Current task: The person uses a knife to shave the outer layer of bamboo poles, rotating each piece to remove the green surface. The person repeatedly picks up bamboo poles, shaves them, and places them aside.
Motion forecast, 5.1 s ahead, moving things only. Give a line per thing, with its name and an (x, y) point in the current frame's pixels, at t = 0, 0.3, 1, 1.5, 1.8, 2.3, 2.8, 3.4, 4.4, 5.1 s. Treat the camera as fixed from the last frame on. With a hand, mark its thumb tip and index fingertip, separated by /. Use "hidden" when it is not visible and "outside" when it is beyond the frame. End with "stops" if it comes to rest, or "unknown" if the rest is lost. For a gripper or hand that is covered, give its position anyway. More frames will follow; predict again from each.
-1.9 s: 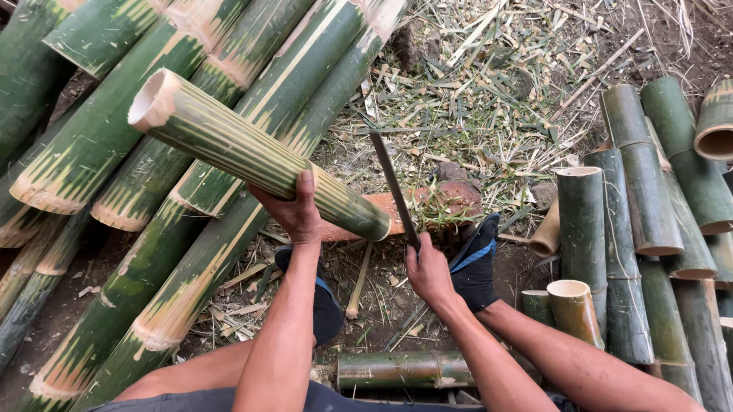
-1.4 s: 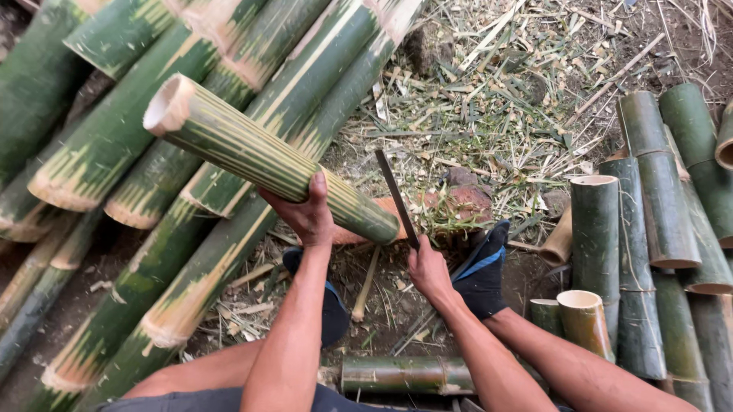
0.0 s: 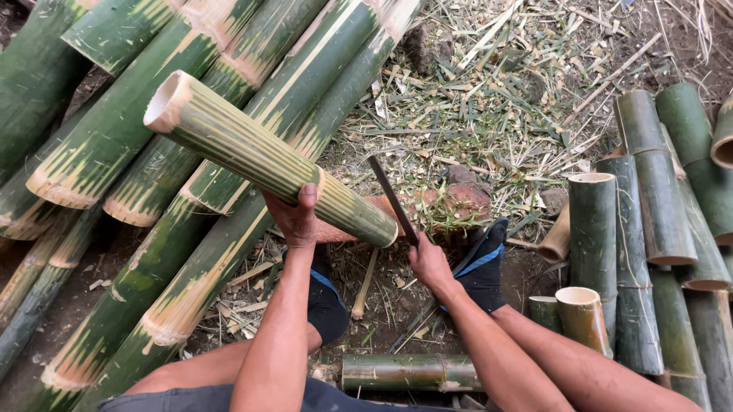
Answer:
striped shaved bamboo tube: (271, 160) (270, 159) (269, 159) (268, 158) (270, 157) (278, 159) (279, 155) (280, 154) (290, 151) (283, 154)
machete with blue handle: (394, 203) (397, 207) (393, 185) (386, 190) (383, 210) (408, 210) (404, 198) (402, 179) (397, 166) (407, 206)
left hand: (308, 190)/(261, 159) (312, 178)/(261, 168) (306, 182)/(263, 159) (304, 189)/(264, 160) (303, 189)/(265, 160) (310, 179)/(260, 165) (313, 174)/(260, 161) (313, 175)/(265, 157) (327, 182)/(275, 152) (322, 181)/(266, 163)
right hand: (412, 246)/(416, 238) (409, 254)/(417, 251) (412, 245)/(415, 245) (407, 242)/(414, 240) (406, 250)/(412, 245) (417, 259)/(425, 255) (416, 242)/(422, 237) (418, 235)/(425, 230) (413, 227)/(420, 229) (415, 252)/(425, 250)

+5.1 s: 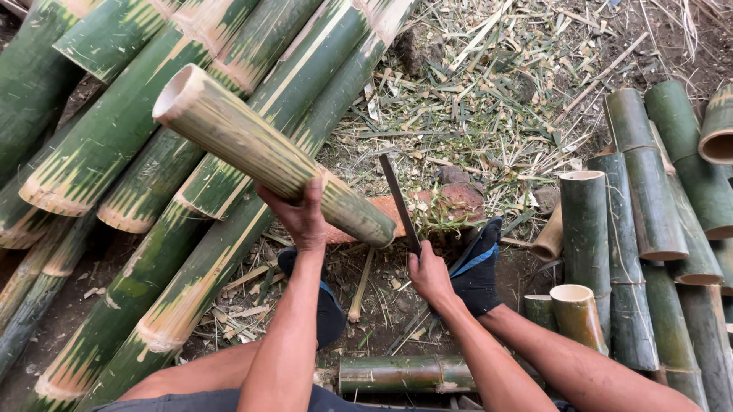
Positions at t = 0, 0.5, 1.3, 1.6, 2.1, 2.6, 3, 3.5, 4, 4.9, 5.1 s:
machete with blue handle: (401, 206) (397, 200) (400, 169) (392, 209) (411, 165) (404, 165) (404, 174) (404, 180) (398, 204) (392, 170) (399, 171)
left hand: (314, 183)/(258, 166) (331, 175)/(266, 167) (317, 185)/(262, 167) (321, 193)/(279, 162) (318, 177)/(255, 170) (317, 178)/(254, 174) (317, 181)/(254, 170) (323, 183)/(265, 160) (337, 195)/(284, 167) (333, 203)/(289, 175) (334, 202)/(291, 175)
right hand: (411, 252)/(420, 250) (405, 240)/(412, 236) (415, 234)/(421, 230) (410, 253)/(417, 250) (417, 235)/(427, 234) (417, 231)/(425, 230) (417, 231)/(425, 227) (420, 237)/(426, 232) (414, 249)/(420, 244) (411, 238)/(418, 238) (412, 233)/(418, 233)

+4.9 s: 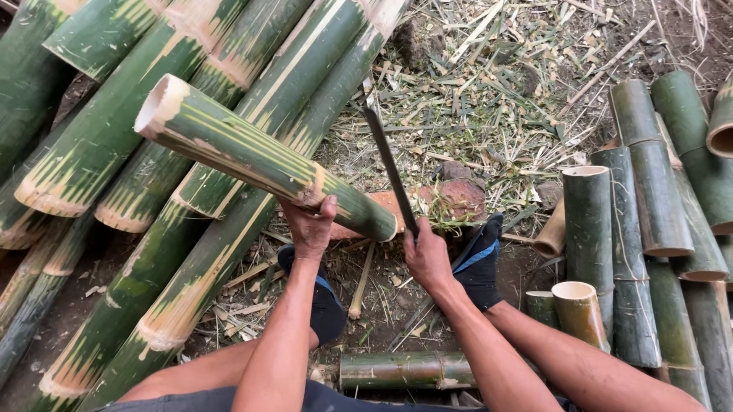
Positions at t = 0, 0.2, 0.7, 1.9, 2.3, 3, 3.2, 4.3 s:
striped shaved bamboo tube: (267, 159) (270, 160) (270, 157) (342, 174) (528, 187) outside outside outside
machete with blue handle: (392, 168) (399, 169) (388, 183) (408, 228) stops
green bamboo tube: (589, 237) (589, 237) (589, 237) (589, 237) (589, 237) (589, 237) (589, 237) (651, 186)
left hand: (332, 201)/(287, 174) (333, 201)/(290, 174) (334, 202)/(299, 175) (354, 197)/(364, 172) (549, 253)/(529, 219) (632, 294)/(624, 279) (619, 289)/(611, 276) (551, 265)/(545, 250)
right hand: (411, 236)/(418, 237) (411, 231)/(418, 231) (404, 233)/(410, 226) (444, 268)/(424, 255) (551, 299)/(530, 264) outside (708, 249)/(727, 246) (647, 234)/(716, 193)

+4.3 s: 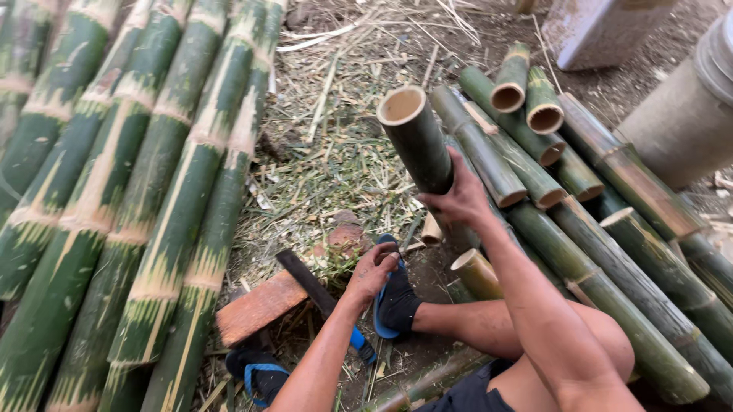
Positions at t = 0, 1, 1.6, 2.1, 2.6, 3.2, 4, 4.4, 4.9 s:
machete with blue handle: (309, 285) (311, 286) (300, 282) (212, 290) (268, 287) (164, 267) (216, 274) (291, 280) (234, 292)
green bamboo tube: (429, 160) (158, 306) (121, 319) (135, 320) (133, 316) (123, 314) (120, 313) (128, 322) (124, 321)
left hand: (396, 256)/(395, 246) (186, 329)/(127, 322) (64, 340)/outside (93, 328)/(13, 326) (90, 329)/(5, 330) (83, 319)/outside (82, 321)/outside (60, 338)/outside (58, 354)/outside
right hand: (423, 199)/(445, 148) (323, 329)/(335, 315) (310, 330)/(321, 325) (230, 339)/(250, 345) (289, 319)/(304, 335) (246, 343)/(257, 341) (237, 330)/(249, 337) (304, 315)/(320, 333) (261, 339)/(268, 338)

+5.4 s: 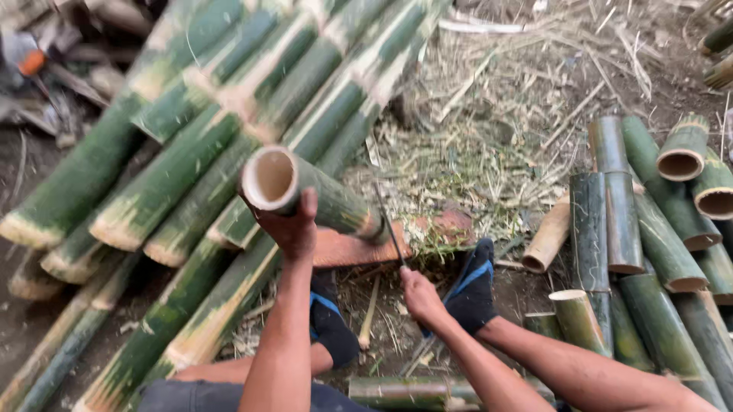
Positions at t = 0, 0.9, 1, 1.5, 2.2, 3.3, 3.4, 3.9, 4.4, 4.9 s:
machete with blue handle: (391, 225) (404, 236) (370, 203) (334, 187) (362, 193) (323, 190) (365, 202) (381, 220) (370, 210) (373, 204)
green bamboo tube: (317, 197) (317, 199) (318, 201) (317, 198) (314, 198) (297, 198) (293, 196) (293, 197) (295, 193) (306, 196)
left hand: (309, 183)/(248, 160) (297, 202)/(249, 167) (303, 204)/(258, 163) (296, 205)/(257, 163) (292, 205)/(245, 154) (268, 195)/(236, 162) (264, 196)/(234, 162) (255, 193)/(217, 169) (262, 195)/(225, 163) (264, 197)/(237, 158)
right hand: (404, 265)/(408, 283) (412, 259)/(414, 278) (399, 260)/(398, 264) (385, 264)/(391, 268) (394, 267)/(394, 278) (371, 275)/(374, 273) (384, 255)/(378, 272) (389, 261)/(389, 282) (396, 269)/(399, 285) (397, 261)/(401, 276)

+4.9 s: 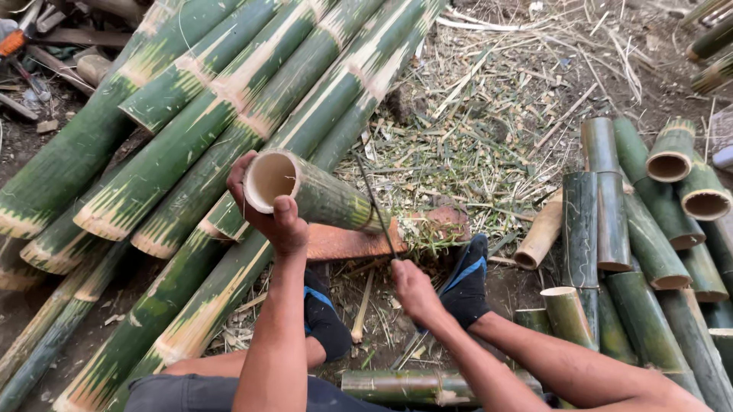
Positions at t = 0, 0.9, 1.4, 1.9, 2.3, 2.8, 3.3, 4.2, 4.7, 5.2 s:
machete with blue handle: (376, 206) (393, 213) (401, 232) (395, 222) (382, 212) (373, 200) (388, 213) (390, 211) (406, 239) (353, 223)
green bamboo tube: (317, 196) (329, 199) (314, 193) (325, 203) (324, 198) (323, 192) (334, 195) (332, 195) (317, 194) (324, 193)
left hand: (277, 196)/(248, 155) (280, 201)/(263, 156) (278, 190)/(216, 167) (284, 217)/(265, 163) (293, 207)/(266, 162) (303, 189)/(246, 153) (323, 202)/(280, 150) (312, 201)/(267, 155) (273, 191)/(220, 165) (299, 206)/(256, 158)
right hand: (399, 263)/(401, 278) (412, 264)/(416, 284) (415, 273)/(420, 294) (404, 257)/(403, 285) (395, 266)/(396, 281) (399, 267)/(402, 284) (407, 263)/(412, 281) (409, 265)/(410, 285) (422, 278)/(425, 300) (384, 278)/(388, 284)

